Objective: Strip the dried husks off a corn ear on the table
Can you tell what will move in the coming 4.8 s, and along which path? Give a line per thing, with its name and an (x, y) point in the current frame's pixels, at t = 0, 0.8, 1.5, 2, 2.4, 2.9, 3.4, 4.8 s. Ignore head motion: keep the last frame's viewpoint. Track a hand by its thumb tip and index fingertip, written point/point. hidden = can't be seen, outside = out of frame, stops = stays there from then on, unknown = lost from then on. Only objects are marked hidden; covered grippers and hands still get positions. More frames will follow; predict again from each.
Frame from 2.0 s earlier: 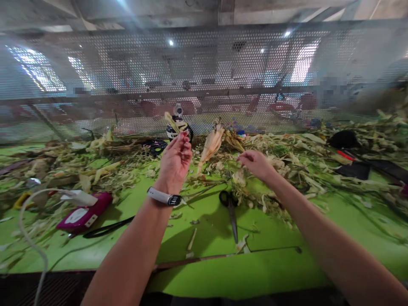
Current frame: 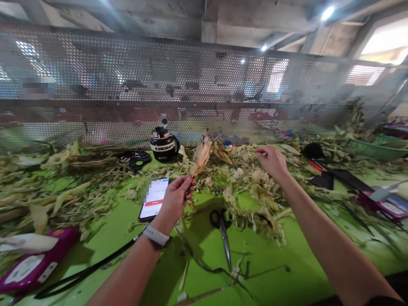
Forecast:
pale yellow-green husk strip: (185, 160) (189, 163) (188, 164) (191, 166) (194, 183) (203, 183) (230, 208) (228, 190)
thin dried husk strand: hidden hidden (260, 95) (219, 176) (211, 178) (218, 182) (238, 189) (233, 191)
left hand: (196, 179)/(193, 180) (197, 179)/(195, 182) (197, 180)/(195, 182) (197, 182)/(196, 179) (205, 189)/(204, 189) (207, 192)/(207, 192) (226, 212)/(226, 216) (230, 187)/(225, 192)
right hand: (259, 155)/(255, 154) (232, 165)/(229, 167) (266, 89)/(271, 92) (220, 168)/(226, 169) (211, 173)/(217, 173) (232, 178)/(231, 179) (257, 175)/(255, 177) (242, 194)/(236, 193)

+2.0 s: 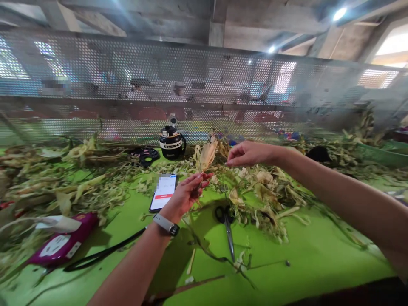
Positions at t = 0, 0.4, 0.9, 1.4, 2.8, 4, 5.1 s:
pale yellow-green husk strip: (199, 163) (202, 179) (210, 179) (236, 203) (234, 187) (239, 194) (227, 189)
thin dried husk strand: (226, 173) (218, 175) (225, 179) (244, 185) (238, 188) hidden hidden
left hand: (204, 179)/(203, 176) (212, 185)/(211, 185) (215, 187)/(214, 187) (232, 206)/(231, 210) (236, 184)/(230, 188) (248, 195)/(237, 197) (229, 188)/(223, 189)
right hand: (227, 166)/(233, 167) (219, 170)/(224, 171) (238, 175)/(237, 177) (262, 173)/(260, 175) (246, 192)/(241, 191) (242, 186)/(239, 187) (232, 194)/(230, 199)

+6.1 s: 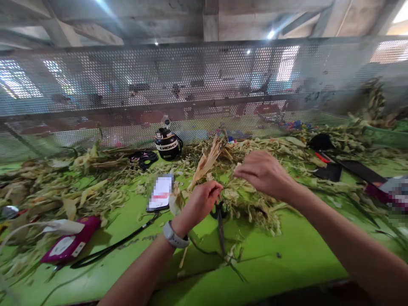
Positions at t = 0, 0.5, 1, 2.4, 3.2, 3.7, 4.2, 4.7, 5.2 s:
pale yellow-green husk strip: (226, 192) (233, 196) (228, 190) (229, 201) (231, 195) (227, 197) (227, 194) (221, 193) (222, 190)
thin dried husk strand: (228, 181) (225, 175) (233, 174) (232, 189) hidden hidden hidden hidden hidden
left hand: (222, 191)/(224, 194) (229, 198)/(228, 189) (227, 193)/(224, 192) (228, 206)/(231, 207) (227, 195)/(226, 194) (225, 194)/(225, 192) (225, 190)/(221, 188) (223, 191)/(219, 183) (218, 192)/(217, 183)
right hand: (233, 175)/(235, 179) (225, 164)/(229, 167) (229, 158)/(230, 157) (233, 180)/(240, 184) (237, 198)/(231, 196) (228, 199)/(228, 200) (234, 197)/(237, 205) (223, 208)/(222, 202) (226, 192)/(232, 201)

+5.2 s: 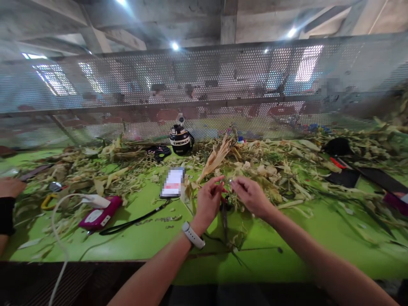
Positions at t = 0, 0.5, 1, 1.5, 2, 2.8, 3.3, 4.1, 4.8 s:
pale yellow-green husk strip: (228, 184) (228, 187) (234, 191) (236, 187) (232, 184) (230, 188) (236, 192) (234, 192) (239, 199)
left hand: (224, 185)/(224, 177) (226, 194)/(230, 181) (235, 197)/(235, 196) (235, 190)/(234, 187) (232, 188)/(229, 184) (236, 196)/(233, 191) (238, 199)/(237, 197) (237, 193)/(237, 196) (240, 203)/(240, 207)
right hand: (231, 185)/(237, 194) (230, 185)/(236, 193) (233, 181)/(239, 190) (241, 179)/(237, 179) (238, 183)/(241, 191) (230, 187)/(235, 194) (234, 184)/(237, 189) (236, 184)/(238, 187) (243, 179)/(243, 179)

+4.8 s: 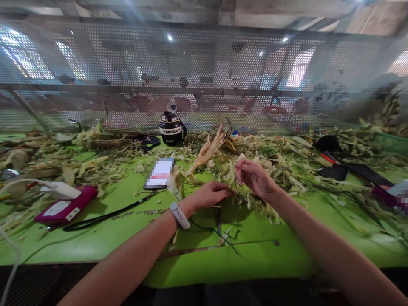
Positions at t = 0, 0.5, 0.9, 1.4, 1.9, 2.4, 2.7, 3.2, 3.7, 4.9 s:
pale yellow-green husk strip: (235, 190) (231, 187) (233, 189) (231, 192) (231, 192) (231, 191) (232, 191) (229, 187) (229, 187) (228, 175)
left hand: (235, 194)/(235, 198) (234, 186)/(231, 197) (232, 188)/(230, 194) (230, 197)/(232, 193) (230, 198)/(231, 193) (231, 195)/(230, 192) (231, 198)/(230, 195) (227, 194)/(229, 189) (227, 190)/(230, 190) (223, 172)/(225, 177)
right hand: (240, 167)/(239, 168) (235, 184)/(233, 184) (237, 190)/(239, 193) (237, 192)/(234, 192) (238, 194)/(232, 192) (235, 198)/(233, 198) (235, 197)/(231, 196) (234, 195)/(233, 195) (234, 193)/(229, 192) (234, 171)/(239, 175)

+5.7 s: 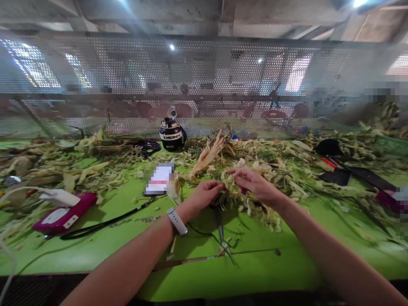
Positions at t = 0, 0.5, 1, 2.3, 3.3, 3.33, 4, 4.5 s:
pale yellow-green husk strip: (227, 181) (228, 183) (224, 187) (220, 184) (225, 174) (225, 174) (231, 176) (235, 146)
left hand: (227, 186)/(226, 193) (226, 192)/(224, 187) (218, 186)/(223, 187) (224, 179)/(211, 194) (212, 173)/(208, 175) (210, 172)/(206, 173) (225, 185)/(220, 189) (224, 185)/(220, 188)
right hand: (233, 178)/(235, 182) (229, 178)/(234, 183) (227, 186)/(229, 190) (223, 194)/(226, 200) (237, 178)/(245, 185) (238, 175)/(246, 182) (239, 167)/(248, 176) (252, 162)/(248, 170)

